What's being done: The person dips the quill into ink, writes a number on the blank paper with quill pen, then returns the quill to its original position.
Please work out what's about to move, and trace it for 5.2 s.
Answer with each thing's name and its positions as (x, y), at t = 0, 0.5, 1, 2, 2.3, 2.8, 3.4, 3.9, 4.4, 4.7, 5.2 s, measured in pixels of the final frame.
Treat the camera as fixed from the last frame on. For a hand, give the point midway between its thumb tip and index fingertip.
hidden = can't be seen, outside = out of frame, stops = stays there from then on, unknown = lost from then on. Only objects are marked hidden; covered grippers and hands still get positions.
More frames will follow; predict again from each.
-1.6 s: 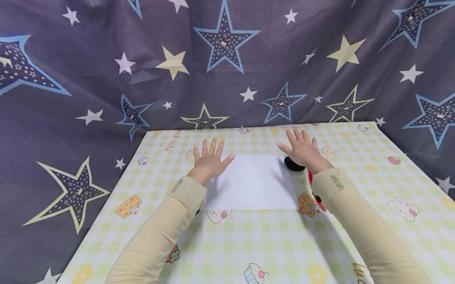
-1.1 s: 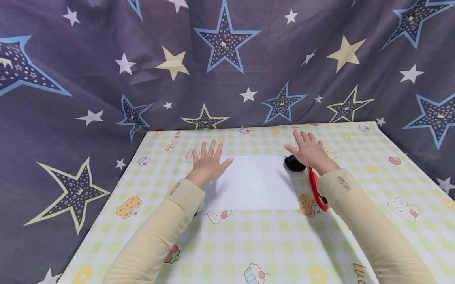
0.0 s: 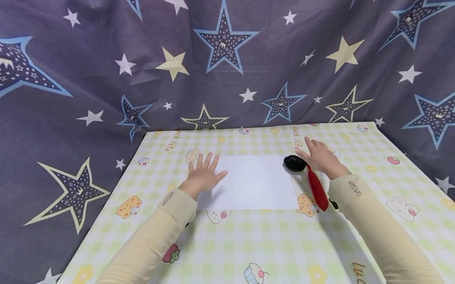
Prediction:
right hand: (294, 144) (299, 148) (301, 154) (302, 166) (301, 174) (301, 176) (302, 176) (302, 175) (303, 170) (304, 169) (304, 166)

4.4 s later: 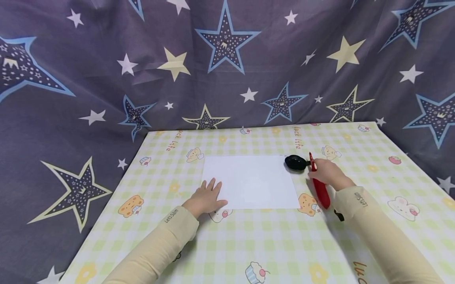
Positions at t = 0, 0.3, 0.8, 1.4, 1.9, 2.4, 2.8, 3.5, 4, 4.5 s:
red feather quill pen: (318, 185) (319, 183) (318, 180) (317, 179) (316, 179) (300, 176) (302, 174) (299, 154) (306, 142) (309, 139)
right hand: (305, 170) (306, 169) (305, 166) (300, 163) (300, 166) (302, 164) (305, 164) (301, 160) (298, 156) (296, 156)

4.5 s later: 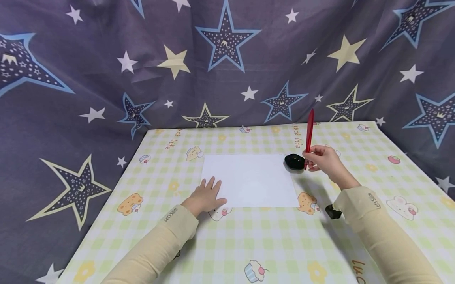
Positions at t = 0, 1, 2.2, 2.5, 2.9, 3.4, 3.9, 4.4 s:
red feather quill pen: (309, 138) (318, 142) (325, 147) (324, 147) (323, 147) (323, 147) (327, 143) (315, 135)
right hand: (296, 155) (299, 152) (303, 155) (302, 155) (302, 156) (303, 157) (305, 151) (294, 143)

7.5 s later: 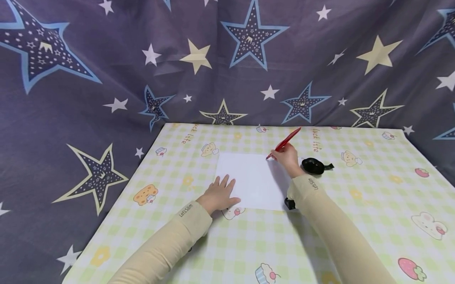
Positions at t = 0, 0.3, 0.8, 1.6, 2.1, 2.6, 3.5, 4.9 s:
red feather quill pen: (284, 143) (283, 143) (282, 143) (280, 145) (280, 145) (279, 146) (278, 148) (279, 154)
right hand: (268, 150) (268, 151) (267, 151) (266, 153) (265, 154) (263, 155) (263, 157) (263, 162)

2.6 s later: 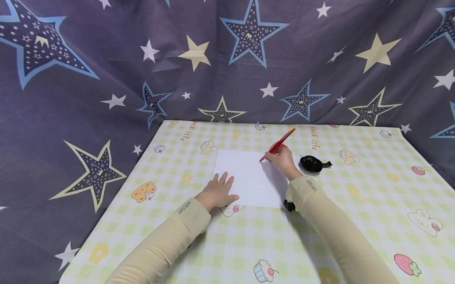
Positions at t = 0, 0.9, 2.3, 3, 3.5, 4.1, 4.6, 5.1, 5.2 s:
red feather quill pen: (277, 144) (277, 146) (278, 152) (279, 153) (279, 154) (280, 156) (281, 157) stops
right hand: (262, 153) (262, 155) (261, 160) (262, 162) (262, 163) (263, 165) (264, 167) stops

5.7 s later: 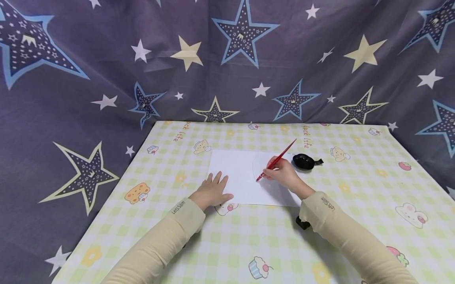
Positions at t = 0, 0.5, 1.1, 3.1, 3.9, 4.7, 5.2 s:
red feather quill pen: (277, 160) (278, 162) (280, 165) (293, 170) (299, 171) (306, 170) (309, 168)
right hand: (259, 170) (261, 172) (263, 175) (275, 181) (280, 181) (286, 180) (289, 178)

